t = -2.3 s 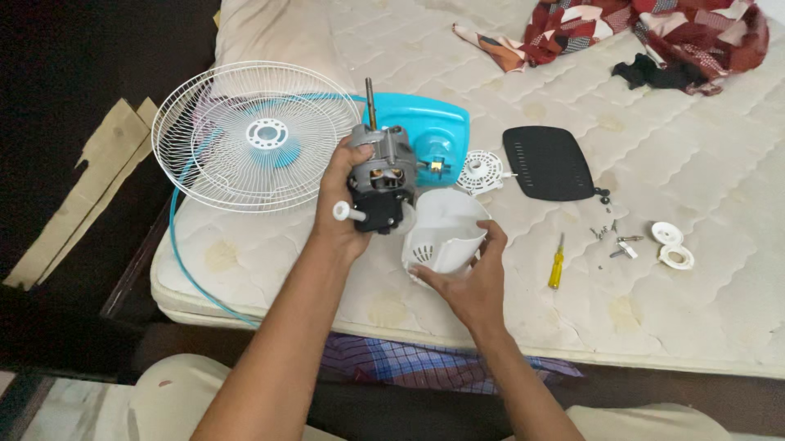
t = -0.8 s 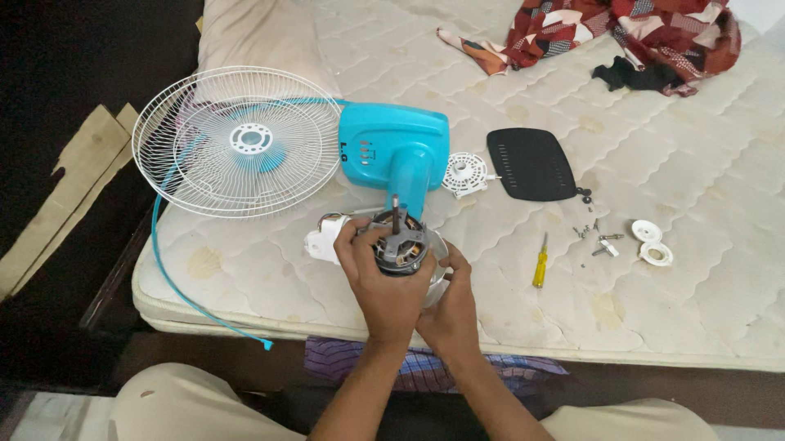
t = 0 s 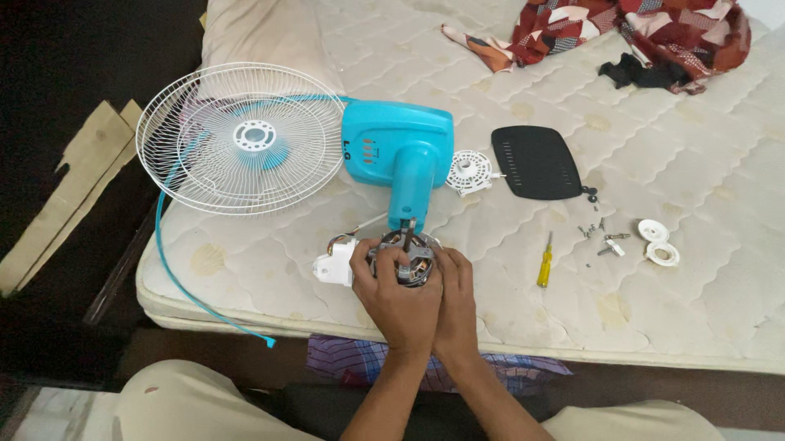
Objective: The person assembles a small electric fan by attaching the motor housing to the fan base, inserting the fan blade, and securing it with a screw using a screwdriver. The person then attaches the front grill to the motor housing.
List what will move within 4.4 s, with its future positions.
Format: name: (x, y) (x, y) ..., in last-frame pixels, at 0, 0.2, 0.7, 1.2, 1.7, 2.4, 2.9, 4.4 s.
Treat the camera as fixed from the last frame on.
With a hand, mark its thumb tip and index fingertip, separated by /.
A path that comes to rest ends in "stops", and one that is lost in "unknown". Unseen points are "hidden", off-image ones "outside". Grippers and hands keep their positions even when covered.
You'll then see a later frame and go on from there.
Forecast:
metal fan motor: (405, 260) (405, 256) (409, 261) (418, 265) (419, 268) (423, 267) (437, 267) (446, 269)
white plastic motor housing: (423, 249) (421, 247) (424, 260) (426, 270) (428, 272) (426, 273) hidden (441, 288)
blue fan base: (400, 151) (400, 151) (400, 151) (393, 147) (416, 100) (412, 145) stops
left hand: (435, 262)/(405, 260) (434, 257)/(408, 261) (437, 264)/(408, 266) (442, 279)/(416, 273) (443, 285)/(415, 275) (444, 276)/(415, 249) (457, 285)/(439, 231) (458, 317)/(414, 237)
right hand: (408, 295)/(437, 243) (409, 294)/(439, 247) (421, 310)/(440, 236) (420, 189)/(415, 201) (431, 171)/(436, 166) (443, 237)/(425, 240) (466, 237)/(453, 248) (467, 236)/(458, 237)

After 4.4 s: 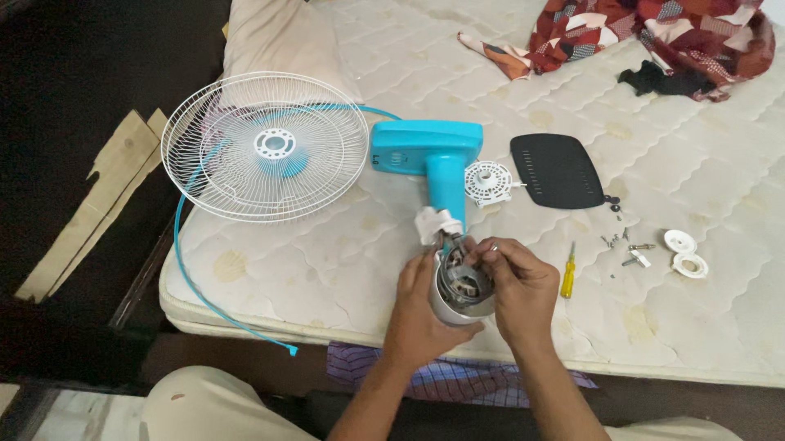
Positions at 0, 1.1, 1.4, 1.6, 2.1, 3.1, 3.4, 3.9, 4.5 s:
metal fan motor: (465, 282) (438, 301) (419, 297) (420, 302) (414, 291) (406, 292) (406, 282) (408, 292) (381, 284)
white plastic motor housing: (459, 300) (419, 280) (419, 286) (419, 290) (416, 284) (407, 284) (402, 293) (401, 281) (372, 272)
left hand: (476, 330)/(432, 249) (460, 305)/(436, 272) (432, 329)/(426, 279) (429, 334)/(427, 286) (422, 319)/(406, 275) (425, 322)/(396, 248) (420, 324)/(394, 248) (419, 318)/(404, 269) (394, 300)/(374, 279)
right hand: (487, 249)/(477, 249) (427, 299)/(433, 286) (487, 248)/(479, 244) (483, 275)/(469, 232) (468, 275)/(457, 260) (464, 279)/(446, 265) (476, 271)/(462, 258) (465, 283)/(455, 270) (450, 292)/(447, 261)

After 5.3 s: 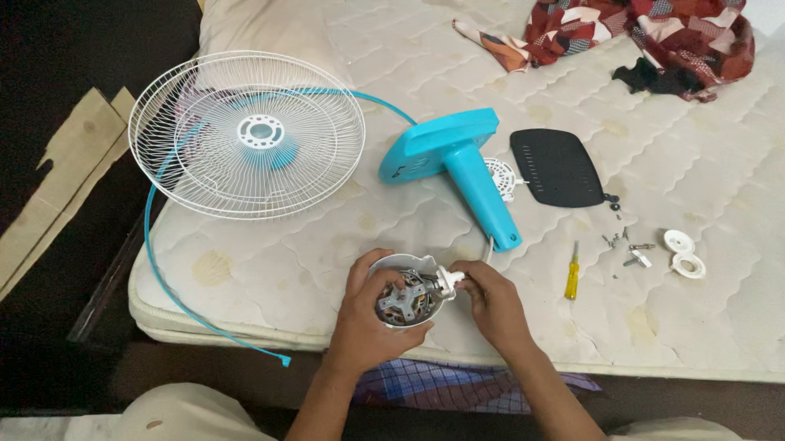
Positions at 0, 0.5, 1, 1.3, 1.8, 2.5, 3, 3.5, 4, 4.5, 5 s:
metal fan motor: (407, 299) (405, 299) (404, 305) (405, 303) (406, 300) (395, 294) (411, 280) (432, 274) (446, 278) (454, 289) (458, 289)
white plastic motor housing: (405, 289) (404, 289) (402, 295) (404, 294) (407, 291) (396, 279) (402, 292) (415, 287) (423, 288) (425, 295) (426, 295)
left hand: (425, 327)/(402, 285) (424, 327)/(403, 279) (421, 334)/(400, 285) (423, 334)/(398, 290) (428, 330)/(402, 275) (422, 325)/(380, 258) (392, 324)/(371, 274) (413, 318)/(386, 279) (422, 338)/(395, 264) (418, 343)/(403, 264) (414, 344)/(404, 265)
right hand: (462, 284)/(455, 267) (462, 282)/(454, 267) (459, 293)/(448, 273) (458, 289)/(451, 271) (458, 287)/(451, 268) (398, 287)/(388, 281) (402, 246)/(404, 278) (446, 213)/(456, 262) (516, 205)/(491, 258) (538, 209)/(508, 261) (573, 228)/(532, 274)

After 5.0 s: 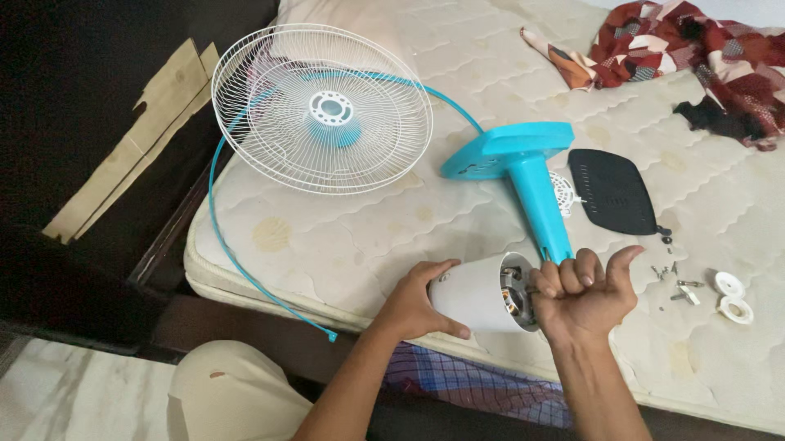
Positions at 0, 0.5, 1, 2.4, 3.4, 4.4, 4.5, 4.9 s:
metal fan motor: (518, 293) (521, 289) (479, 276) (470, 273) (471, 266) (487, 280) (481, 279) (468, 279)
white plastic motor housing: (478, 294) (482, 292) (466, 280) (469, 273) (469, 266) (487, 279) (480, 277) (468, 283)
white perforated round motor cover: (562, 194) (562, 194) (562, 194) (562, 194) (573, 201) (548, 256) (531, 262) (507, 275)
left hand: (463, 340)/(457, 262) (475, 335)/(451, 254) (474, 326)/(451, 246) (476, 314)/(439, 247) (476, 310)/(441, 243) (492, 320)/(481, 245) (490, 318)/(478, 240) (490, 317)/(470, 238)
right hand: (652, 247)/(599, 288) (649, 243)/(593, 285) (549, 222)/(512, 254) (560, 204)/(565, 193) (588, 205)/(593, 202) (574, 290)/(572, 271) (562, 293)/(558, 272) (553, 286)/(546, 266)

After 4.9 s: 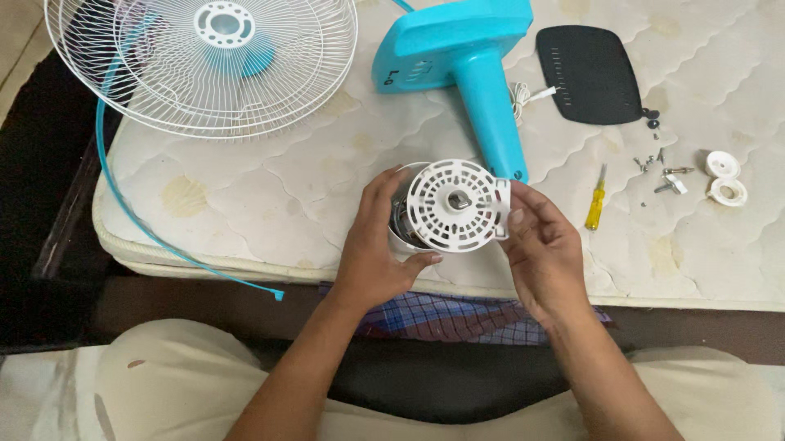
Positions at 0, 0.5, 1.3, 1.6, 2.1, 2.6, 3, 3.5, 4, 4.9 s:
metal fan motor: (407, 218) hidden hidden hidden hidden (389, 214) (398, 216) hidden hidden hidden
white plastic motor housing: (408, 223) (401, 221) (399, 225) (391, 218) (391, 220) (392, 220) (395, 219) (402, 200) (437, 214) (456, 245)
white perforated round motor cover: (455, 206) (443, 211) (439, 197) (438, 200) (442, 205) (443, 208) (453, 207) (458, 197) (484, 201) (520, 202)
left hand: (440, 258)/(403, 167) (442, 260)/(402, 165) (453, 267)/(397, 163) (452, 262)/(387, 157) (452, 258)/(390, 164) (450, 256)/(399, 169) (452, 249)/(404, 174) (447, 251)/(396, 161) (498, 214)/(452, 202) (487, 190)/(465, 186)
right hand: (514, 211)/(509, 186) (483, 228)/(504, 185) (455, 249)/(477, 186) (460, 248)/(480, 184) (476, 248)/(489, 197) (484, 238)/(495, 196) (456, 276)/(488, 182) (468, 239)/(501, 170) (471, 240)/(505, 172) (464, 248)/(496, 178)

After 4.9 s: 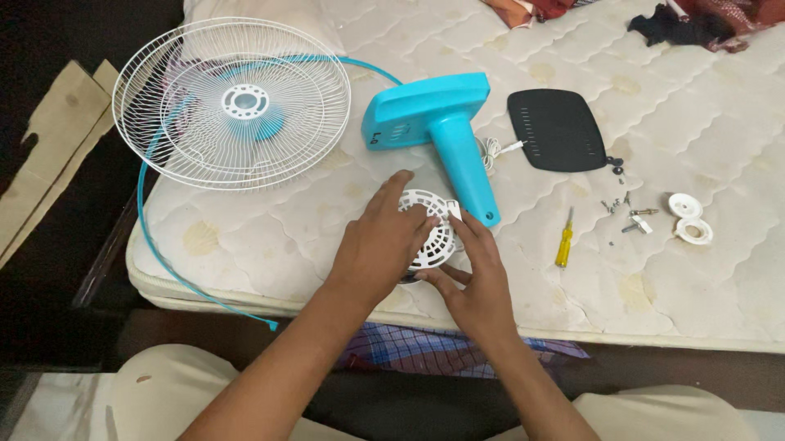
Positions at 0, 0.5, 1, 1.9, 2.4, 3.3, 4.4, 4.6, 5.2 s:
white plastic motor housing: (413, 272) (414, 271) (423, 261) (431, 262) (431, 263) (388, 219) (393, 235) (393, 238) (433, 263)
white perforated round motor cover: (427, 229) (427, 228) (428, 227) (428, 223) (424, 226) (423, 235) (433, 236) (435, 235) (445, 236)
left hand: (434, 225)/(420, 221) (430, 219)/(415, 215) (430, 213)/(416, 212) (427, 212)/(414, 214) (427, 215)/(412, 219) (405, 232)/(376, 221) (417, 247)/(400, 204) (420, 246)/(400, 209) (452, 236)/(427, 239)
right hand: (420, 275)/(446, 215) (419, 280)/(455, 212) (405, 277)/(465, 210) (410, 264)/(447, 234) (412, 266)/(441, 235) (434, 280)/(465, 214) (456, 238)/(468, 211) stops

